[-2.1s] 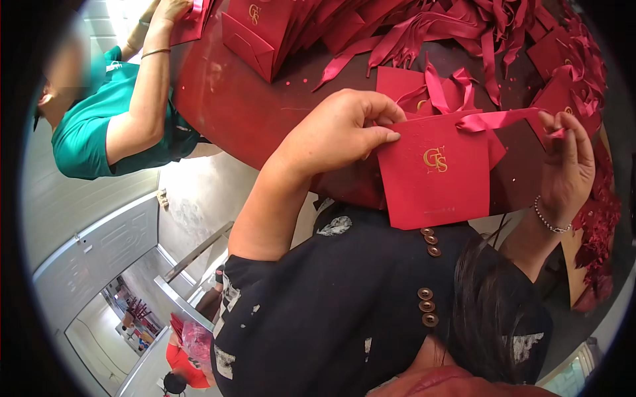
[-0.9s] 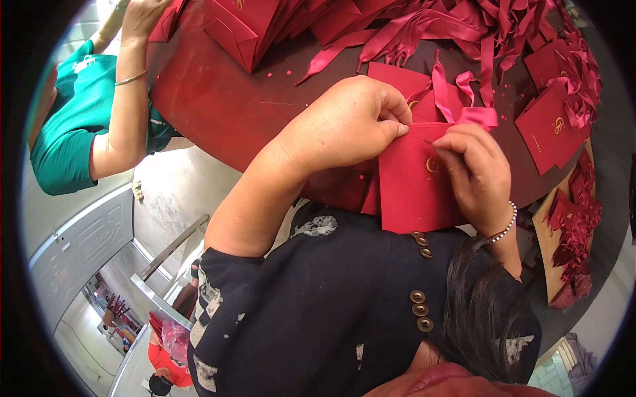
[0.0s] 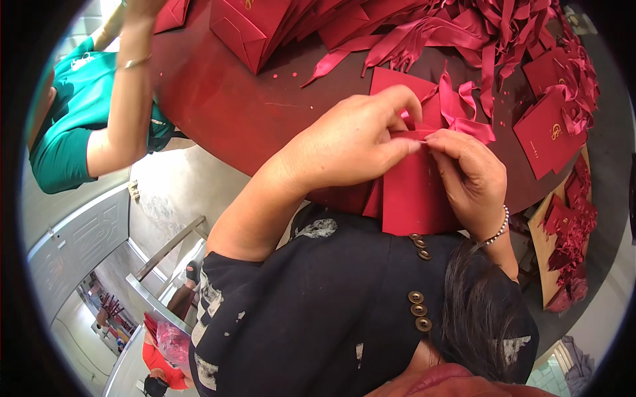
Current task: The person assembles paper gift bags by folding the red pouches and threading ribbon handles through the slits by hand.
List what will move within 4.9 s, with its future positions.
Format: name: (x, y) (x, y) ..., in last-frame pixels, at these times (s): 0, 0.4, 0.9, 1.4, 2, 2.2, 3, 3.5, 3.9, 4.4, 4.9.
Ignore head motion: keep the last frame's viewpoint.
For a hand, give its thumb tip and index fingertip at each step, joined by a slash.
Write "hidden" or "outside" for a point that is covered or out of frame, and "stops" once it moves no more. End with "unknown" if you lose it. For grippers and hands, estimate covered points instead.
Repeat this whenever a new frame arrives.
red paper gift bag with gold logo: (417, 187) (418, 187) (415, 189) (414, 192) (436, 193) (434, 180) (427, 190) stops
purple-framed eyeglasses: hidden hidden hidden hidden outside (381, 10) (477, 85) (519, 215) (535, 260) hidden hidden
left hand: (408, 136)/(410, 121) (415, 151)/(412, 145) (406, 140)/(409, 130) (405, 144)/(411, 134) (422, 158)/(434, 132) (420, 145)/(417, 108) (372, 77)/(373, 65) (332, 293)/(324, 268) (348, 374)/(371, 346) outside (341, 369)/(334, 359)
right hand: (433, 152)/(435, 142) (432, 153)/(432, 141) (431, 155)/(435, 149) (429, 162)/(432, 149) (438, 159)/(437, 146) (478, 99)/(493, 76) (561, 154)/(557, 133) (570, 300)/(584, 263) (565, 327)/(558, 290) (568, 366)/(562, 353) unknown

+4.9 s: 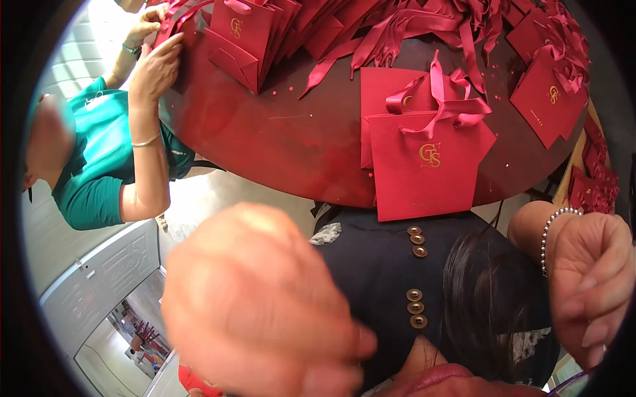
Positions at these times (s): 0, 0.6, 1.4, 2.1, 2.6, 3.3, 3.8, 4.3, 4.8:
red paper gift bag with gold logo: (425, 167) (425, 167) (425, 167) (425, 167) (425, 167) (432, 164) (418, 108) (416, 98) (415, 104)
red satin ribbon handle: (453, 110) (453, 110) (453, 110) (453, 110) (453, 110) (459, 118) (443, 64) (440, 58) (440, 63)
left hand: (336, 330)/(328, 317) (347, 129)/(348, 124) (347, 133)/(345, 131) (357, 133)/(353, 131) (356, 136)/(353, 132) (392, 162)/(377, 104) (366, 85)/(360, 49) (365, 77)/(359, 42) (362, 87)/(355, 53)

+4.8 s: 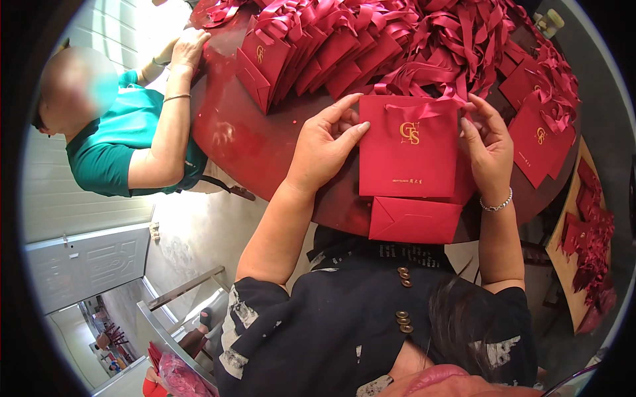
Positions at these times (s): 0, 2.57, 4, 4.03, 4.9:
red paper gift bag with gold logo: (407, 145) (365, 169) stops
purple-framed eyeglasses: hidden hidden (286, 72) (276, 68) (209, 61)
left hand: (363, 128)/(359, 97) outside (264, 76)/(273, 84) (254, 73)/(262, 78) (204, 60)/(212, 62)

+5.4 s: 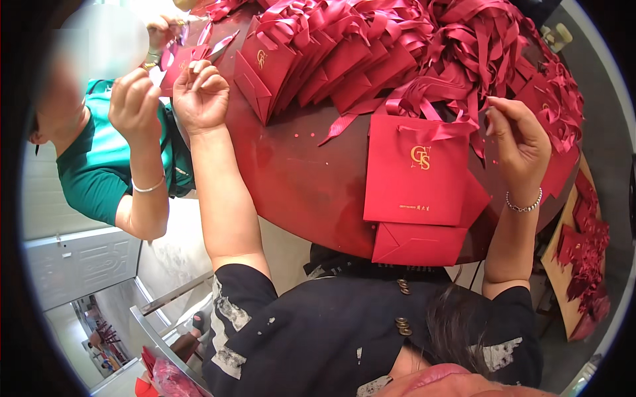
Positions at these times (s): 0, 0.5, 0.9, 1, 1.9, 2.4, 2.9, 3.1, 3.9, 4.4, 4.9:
red paper gift bag with gold logo: (416, 170) (416, 172) (419, 176) (423, 173) (443, 169) (457, 192) (483, 171) (470, 183) (461, 181) (461, 180) (454, 167)
red satin ribbon handle: (445, 131) (440, 133) (430, 136) (435, 132) (469, 167) hidden hidden hidden hidden hidden (460, 129)
left hand: (186, 68)/(188, 72) (372, 130)/(366, 110) (381, 150)/(377, 122) (384, 147)/(382, 118) (392, 157)/(396, 144) (408, 190)/(426, 184) (434, 158)/(450, 145) (443, 156)/(461, 145) (436, 149)/(453, 143) (433, 142)/(442, 134) (426, 129)/(425, 114)
right hand: (493, 113)/(490, 98) (461, 146)/(461, 115) (463, 135)/(458, 123) (468, 130)/(460, 116) (500, 111)/(488, 121) (481, 187)/(491, 176) (532, 115)/(532, 102) (490, 162)/(510, 141) (460, 153)/(465, 148) (453, 141)/(453, 139) (525, 65)/(511, 66)

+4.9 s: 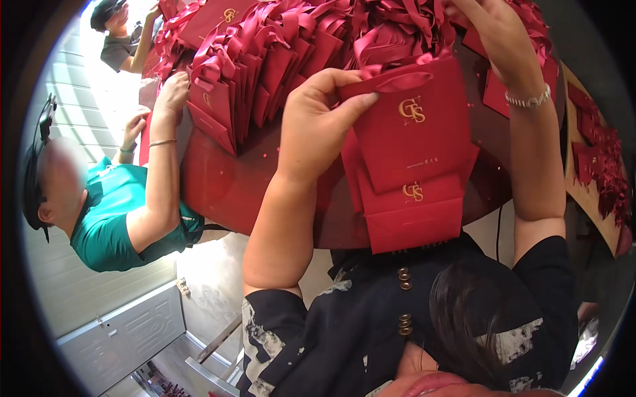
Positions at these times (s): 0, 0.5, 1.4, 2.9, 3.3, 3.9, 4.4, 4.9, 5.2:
red paper gift bag with gold logo: (411, 123) (468, 57) (509, 56) (531, 86) stops
red paper gift bag with folded base: (413, 210) (413, 210) (413, 210) (402, 181) (412, 165) (409, 159) (409, 147) (401, 166) (389, 166)
red satin ribbon handle: (405, 82) (469, 12) hidden hidden hidden hidden hidden hidden hidden
red satin ribbon handle: hidden hidden (433, 87) (433, 87) (433, 87) (433, 87) (433, 87) (433, 87) (431, 74)
left hand: (374, 97)/(367, 83) (355, 74)/(352, 54) (372, 96)/(374, 89) (390, 140)/(384, 124) (372, 151)/(363, 127) (383, 132)/(375, 94) (384, 128)/(365, 100) (384, 139)/(376, 121) (378, 139)/(374, 115)
right hand: outside (506, 90)/(492, 76) (500, 75)/(513, 45) (443, 215)/(427, 178) (484, 122)/(484, 101) (442, 187)/(463, 120) (441, 169)/(465, 127) (456, 158)/(458, 137) (468, 108)/(452, 101)

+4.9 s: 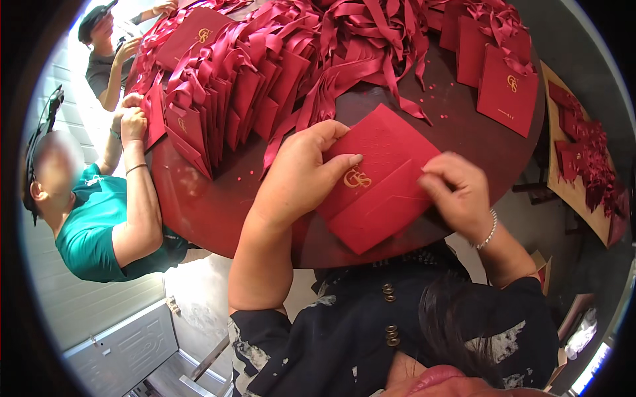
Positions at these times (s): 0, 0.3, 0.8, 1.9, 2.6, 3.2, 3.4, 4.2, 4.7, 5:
red paper gift bag with folded base: (372, 187) (361, 187) (360, 184) (362, 186) (359, 194) (361, 200) (353, 195) (352, 184) (373, 176) (379, 181)
red satin ribbon handle: (407, 103) (403, 89) (395, 90) (394, 84) (390, 93) (400, 105) (414, 108) (404, 194) (415, 186) (424, 185)
left hand: (355, 158)/(348, 140) (350, 158)/(346, 134) (348, 163)/(344, 147) (359, 147)/(349, 137) (356, 147)/(351, 138) (358, 162)/(352, 147) (354, 158)/(347, 144) (360, 162)/(356, 147) (363, 172)/(366, 167) (359, 168)/(361, 167)
right hand: (430, 173)/(432, 152) (443, 120)/(426, 115) (426, 141)/(416, 136) (382, 137)/(376, 128) (382, 147)/(370, 138) (418, 116)/(409, 101) (430, 143)/(431, 129) (384, 152)/(382, 132) (370, 134)/(392, 135) (374, 159)/(391, 153)

